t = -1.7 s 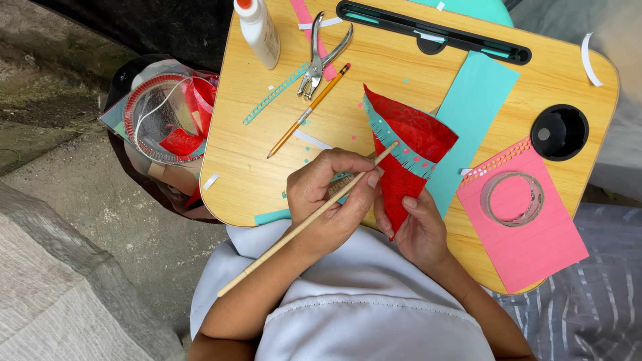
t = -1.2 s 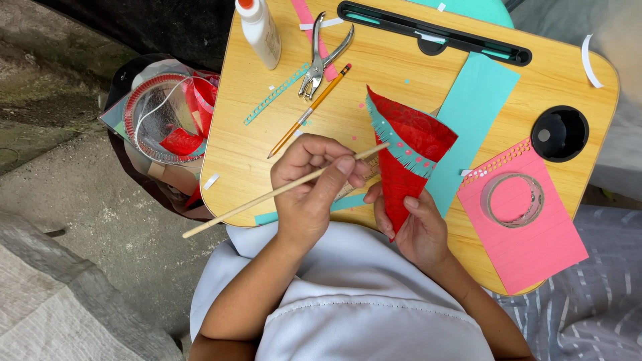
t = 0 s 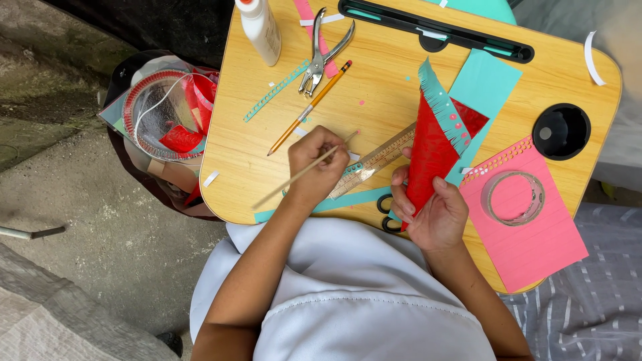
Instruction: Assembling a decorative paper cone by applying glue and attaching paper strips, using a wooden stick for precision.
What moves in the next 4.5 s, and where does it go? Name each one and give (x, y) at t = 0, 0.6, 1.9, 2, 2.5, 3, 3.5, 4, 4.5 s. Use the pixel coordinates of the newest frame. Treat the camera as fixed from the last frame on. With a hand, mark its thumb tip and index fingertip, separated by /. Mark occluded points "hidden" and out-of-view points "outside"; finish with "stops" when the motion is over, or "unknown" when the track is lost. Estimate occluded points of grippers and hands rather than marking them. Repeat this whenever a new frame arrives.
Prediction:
red paper cone with teal fringe: (437, 143) (420, 155) (416, 158) stops
wooden stick: (306, 169) (329, 216) (317, 204) (308, 195) (321, 208) (319, 210) (312, 203) (319, 220) (323, 227)
left hand: (339, 147)/(340, 149) (386, 168)/(383, 173) (381, 166)/(377, 163) (369, 161)/(365, 154) (382, 161)/(379, 163) (381, 160)/(377, 162) (376, 159)/(374, 162) (381, 162)/(378, 165) (384, 168)/(385, 172)
right hand: (436, 182)/(405, 150) (419, 200)/(387, 177) (412, 200)/(383, 179) (414, 201)/(382, 170) (410, 200)/(381, 175) (407, 202)/(384, 175) (409, 201)/(386, 176) (407, 204)/(388, 173) (407, 205)/(391, 173)

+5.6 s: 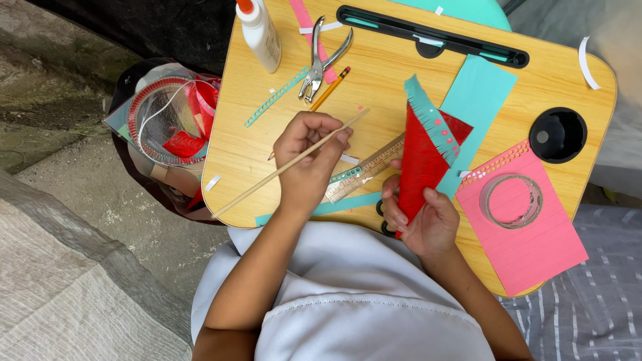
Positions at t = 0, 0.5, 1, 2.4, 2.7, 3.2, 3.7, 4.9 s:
red paper cone with teal fringe: (427, 150) (435, 147) (435, 148) (484, 88) (536, 92) (619, 108) (553, 128) outside
wooden stick: (291, 163) (319, 146) (308, 140) (388, 207) (405, 205) (462, 181) (432, 186) (534, 158)
black-handled scissors: (385, 218) (385, 218) (385, 218) (385, 218) (385, 218) (385, 218) (385, 218) (402, 232)
wide teal paper sheet: (475, 108) (475, 108) (475, 108) (475, 108) (475, 108) (475, 108) (475, 108) (469, 156)
left hand: (345, 134)/(341, 128) (347, 124)/(350, 121) (346, 122)/(346, 116) (411, 185)/(427, 187) (383, 187)/(405, 172) (383, 165)/(386, 157) (421, 221)/(429, 194) (399, 215)/(390, 222)
right hand: (426, 193)/(393, 163) (432, 187)/(400, 157) (431, 186)/(401, 156) (423, 159)/(416, 121) (446, 167)/(452, 118) (490, 160)/(517, 117) (450, 181)/(474, 143) (587, 155)/(618, 122)

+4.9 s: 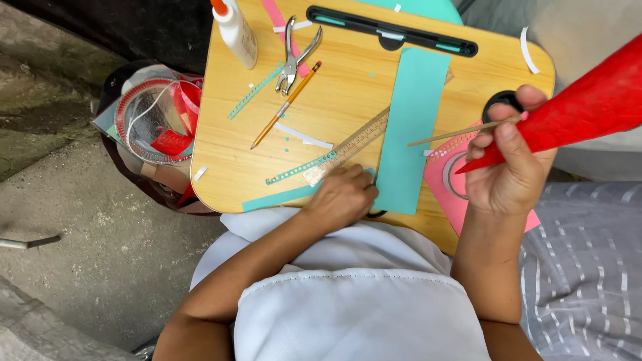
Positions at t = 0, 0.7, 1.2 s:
red paper cone with teal fringe: (587, 105) (471, 53) (480, 49)
wooden stick: (465, 130) (389, 104) (389, 100)
black-handled scissors: (374, 209) (362, 189) (337, 212)
wide teal paper sheet: (411, 130) (399, 143) (399, 143)
left hand: (369, 191)/(361, 198) (346, 183)/(349, 187) (308, 207)/(319, 207)
right hand: (501, 124)/(524, 97) (401, 107)/(411, 72) (404, 108)/(409, 73)

